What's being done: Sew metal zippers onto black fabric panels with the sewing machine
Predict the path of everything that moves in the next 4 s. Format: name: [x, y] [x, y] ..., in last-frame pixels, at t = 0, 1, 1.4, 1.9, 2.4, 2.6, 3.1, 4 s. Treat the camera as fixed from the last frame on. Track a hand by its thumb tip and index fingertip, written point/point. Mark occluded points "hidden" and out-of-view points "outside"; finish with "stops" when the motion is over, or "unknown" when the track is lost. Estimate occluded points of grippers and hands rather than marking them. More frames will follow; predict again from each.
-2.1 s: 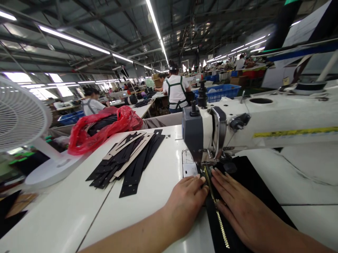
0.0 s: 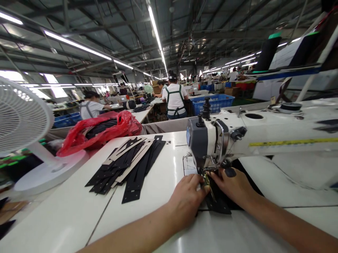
black fabric panel with metal zipper: [227, 186] [233, 183] [230, 176] [226, 175] [226, 171] stops
left hand: [205, 194]/[210, 189] [210, 199]/[213, 199] [207, 189]/[209, 191] [205, 196]/[209, 194] [206, 188]/[208, 187] [205, 188]/[207, 187] [204, 186]/[207, 185] [203, 183]/[204, 184]
right hand: [215, 172]/[216, 177] [231, 207]/[212, 197] [225, 194]/[208, 188] [223, 193]/[210, 184] [219, 183]/[208, 180] [218, 183]/[208, 180] [217, 182]/[208, 181] [215, 179]/[207, 179]

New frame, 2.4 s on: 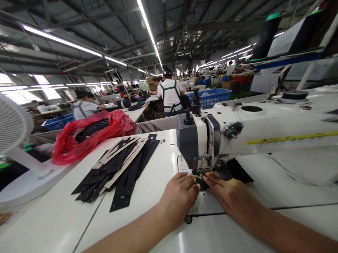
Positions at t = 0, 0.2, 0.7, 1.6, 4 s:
black fabric panel with metal zipper: [222, 171] [223, 171] [222, 169] [223, 169] [244, 208]
right hand: [214, 184]/[203, 181] [214, 184]/[203, 180] [212, 183]/[204, 181] [211, 180]/[203, 179] [230, 159]/[237, 161]

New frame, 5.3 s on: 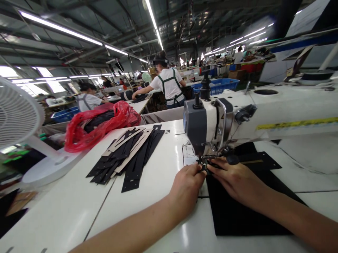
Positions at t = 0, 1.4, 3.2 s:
black fabric panel with metal zipper: [244, 186] [242, 180] hidden
left hand: [205, 175]/[208, 174] [201, 167]/[204, 171] outside

